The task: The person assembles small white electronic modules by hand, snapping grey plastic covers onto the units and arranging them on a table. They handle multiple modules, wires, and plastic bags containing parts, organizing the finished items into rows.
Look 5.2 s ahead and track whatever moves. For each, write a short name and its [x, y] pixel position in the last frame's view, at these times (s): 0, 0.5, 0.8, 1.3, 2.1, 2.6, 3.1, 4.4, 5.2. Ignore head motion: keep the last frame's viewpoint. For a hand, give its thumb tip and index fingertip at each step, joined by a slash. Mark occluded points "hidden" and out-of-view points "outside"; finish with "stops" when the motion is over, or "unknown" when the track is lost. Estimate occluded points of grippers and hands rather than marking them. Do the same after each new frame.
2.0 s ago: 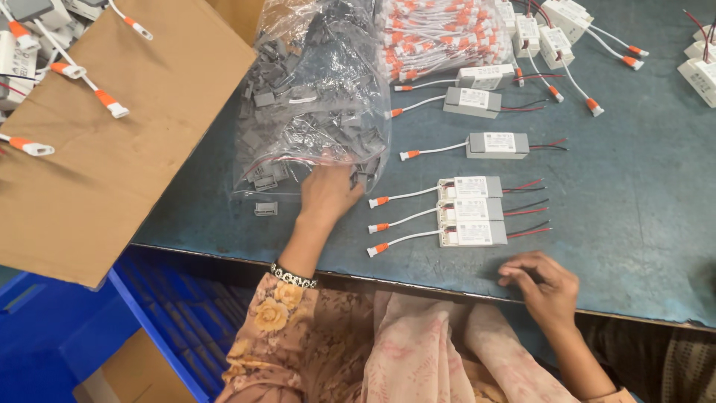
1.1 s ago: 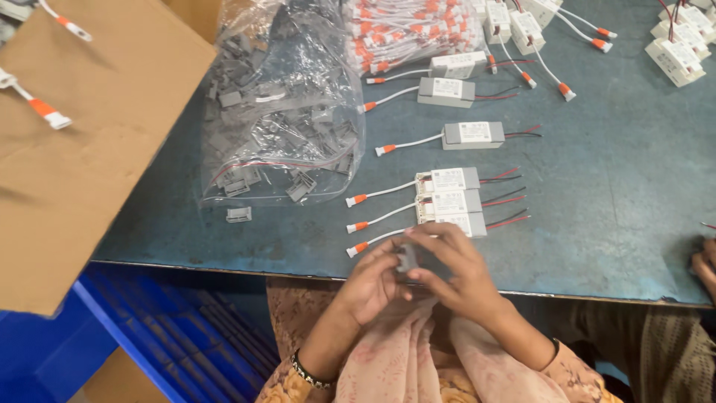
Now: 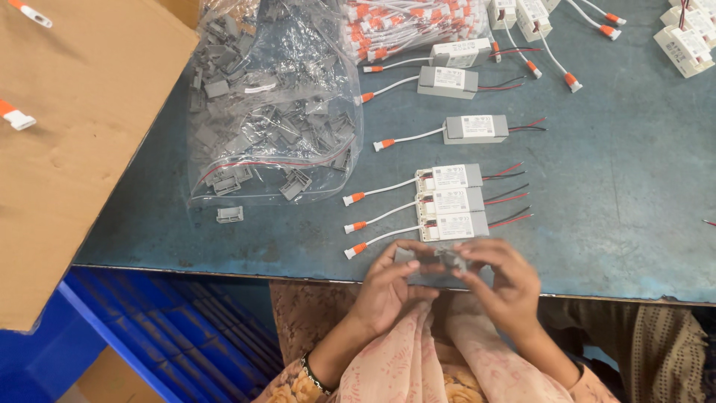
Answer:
white module with grey end and wires: [454, 226] [454, 226] [454, 226] [454, 226] [463, 235] [462, 232] [451, 238] stops
small grey plastic cover: [452, 260] [440, 276] [449, 264] [452, 254] [493, 241] [449, 257] [436, 242] [438, 241] hidden
small grey plastic cover: [405, 256] [412, 270] [411, 261] [415, 258] hidden hidden [378, 236] [369, 231] [367, 231]
left hand: [412, 259]/[421, 249] [430, 269]/[430, 266] [428, 259]/[438, 252] [423, 261]/[433, 232] [440, 256]/[426, 231] [441, 254]/[443, 239] [398, 229]/[397, 223] [390, 223]/[389, 219] [385, 223]/[386, 219]
right hand: [460, 273]/[464, 255] [446, 293]/[447, 264] [456, 280]/[449, 250] [473, 258]/[453, 243] [513, 244]/[507, 240] [458, 272]/[460, 261] [438, 260]/[434, 225] [487, 175]/[480, 209] [445, 197]/[444, 234]

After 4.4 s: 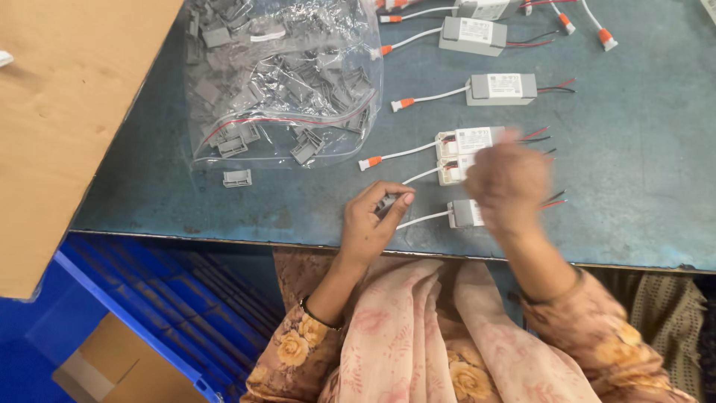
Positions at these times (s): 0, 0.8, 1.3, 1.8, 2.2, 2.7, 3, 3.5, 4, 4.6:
white module with grey end and wires: [474, 213] [474, 213] [474, 213] [474, 213] [474, 213] [490, 226] [511, 68] [490, 61] stops
white module with grey end and wires: [460, 169] [460, 169] [460, 169] [460, 169] [460, 169] [460, 169] [460, 169] [460, 169] [484, 174] [481, 218]
small grey plastic cover: [460, 214] hidden hidden hidden hidden [453, 226] [471, 70] [466, 60] stops
small grey plastic cover: [386, 203] [383, 203] [420, 211] [434, 224] [449, 219] [370, 187] [375, 200] [447, 250] [511, 208] [470, 219]
small grey plastic cover: hidden hidden hidden hidden hidden [340, 195] [345, 207] [410, 231] hidden hidden
left hand: [410, 194]/[408, 190] [403, 195]/[403, 191] [390, 189]/[429, 177] [413, 212]/[439, 195] [425, 223]/[438, 210] [359, 193]/[363, 188] [364, 204]/[367, 198] [441, 237]/[435, 199] [462, 199]/[455, 164] [449, 243]/[445, 186]
right hand: [518, 143]/[507, 180] [469, 168]/[464, 207] [422, 233]/[427, 189] [437, 240]/[436, 204] [456, 231]/[464, 212] [479, 241]/[473, 201] [583, 95]/[637, 50] [455, 271]/[439, 227] [508, 228]/[511, 190] [474, 236]/[473, 203]

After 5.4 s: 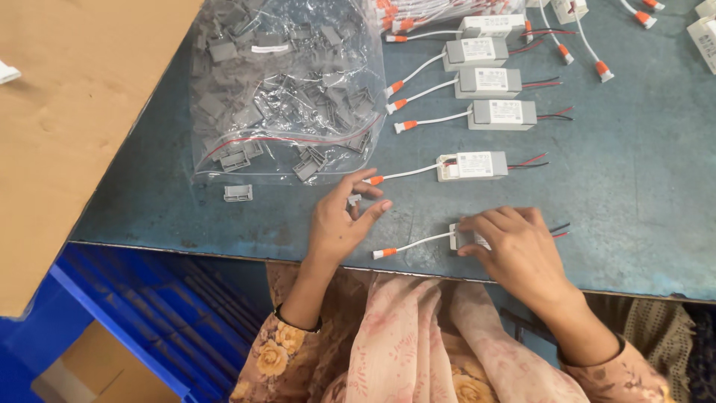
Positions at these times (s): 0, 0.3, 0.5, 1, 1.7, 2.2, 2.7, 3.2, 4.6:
white module with grey end and wires: [475, 238] [480, 232] [480, 232] [480, 232] [476, 232] [479, 43] stops
white module with grey end and wires: [472, 166] [472, 166] [472, 166] [472, 166] [472, 166] [472, 166] [472, 166] [472, 166] [475, 223]
small grey plastic cover: [459, 237] [459, 231] [459, 231] [459, 231] [457, 232] [457, 44] stops
small grey plastic cover: [355, 200] [354, 200] [354, 200] [357, 201] [333, 197] [335, 196] [435, 239] [453, 243] [455, 227]
left hand: [389, 205]/[371, 170] [385, 201]/[372, 173] [381, 199]/[371, 174] [381, 198]/[376, 176] [357, 189]/[354, 174] [356, 190]/[356, 174] [406, 202]/[447, 197] [436, 247]/[447, 229] [452, 248]/[445, 188]
right hand: [463, 250]/[465, 228] [455, 248]/[461, 219] [614, 214]/[586, 224] [534, 168]/[521, 215] [471, 255]/[458, 219] [507, 161]/[523, 122] [444, 258]/[443, 220] [465, 249]/[468, 237] [465, 246]/[448, 214]

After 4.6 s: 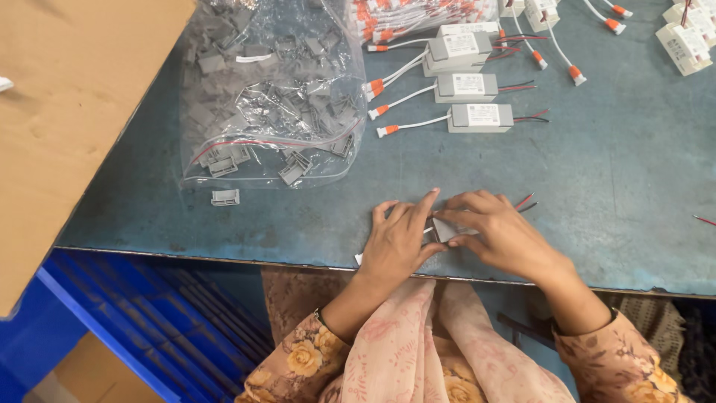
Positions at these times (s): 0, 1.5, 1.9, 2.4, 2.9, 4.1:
white module with grey end and wires: [463, 225] [469, 224] [460, 228] [482, 90] [481, 62] [481, 62]
small grey plastic cover: [444, 229] hidden [441, 230] [456, 91] [456, 63] [456, 63]
left hand: [442, 250]/[433, 190] [342, 189]/[323, 158] [344, 192]/[331, 167] [337, 184]/[328, 167] [330, 184]/[324, 168] [348, 183]/[342, 167]
right hand: [454, 248]/[437, 217] [415, 174]/[429, 210] [444, 252]/[437, 219] [492, 112]/[489, 85] [497, 131]/[501, 120] [525, 229]/[526, 225]

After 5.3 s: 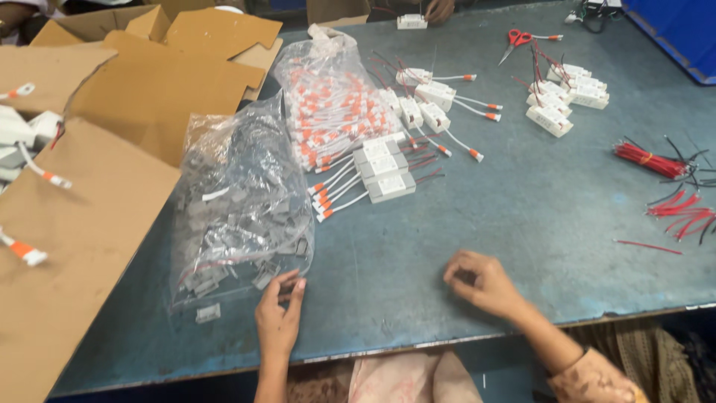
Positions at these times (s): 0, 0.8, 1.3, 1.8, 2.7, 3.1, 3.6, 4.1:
white module without covers: hidden hidden hidden [401, 286] [414, 285] [384, 275] [379, 265] [379, 265]
white module without covers: hidden hidden [466, 124] [384, 268] [396, 261] [383, 256] [380, 244] [380, 244]
white module without covers: hidden hidden hidden [382, 252] [387, 237] [376, 240] [371, 227] [371, 227]
white module without covers: [414, 77] [414, 77] [414, 77] [414, 77] [414, 77] [414, 77] [414, 77] [413, 93]
right hand: [453, 282]/[449, 277] [424, 124]/[432, 89] [473, 160]/[465, 103] [405, 301]/[390, 255] [439, 313]/[420, 250] [403, 298]/[373, 231] [422, 115]/[427, 91] [421, 107]/[415, 93]

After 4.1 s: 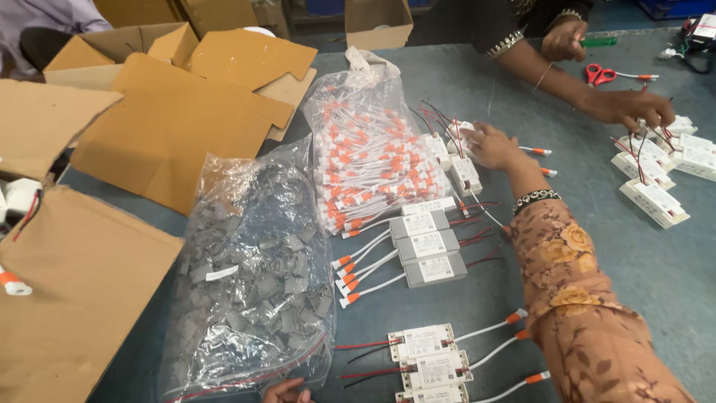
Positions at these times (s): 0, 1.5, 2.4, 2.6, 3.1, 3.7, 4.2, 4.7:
white module without covers: [465, 176] outside outside stops
white module without covers: [465, 149] outside [430, 399] stops
white module without covers: [461, 131] outside [418, 375] stops
left hand: [313, 369]/[298, 359] [306, 380]/[302, 368] outside/[324, 402] outside/[339, 390] outside/[348, 384] outside/[233, 400] outside outside
right hand: [469, 148]/[463, 131] outside outside/[487, 380] outside/[481, 376] outside/[475, 385] outside/[533, 397] outside outside

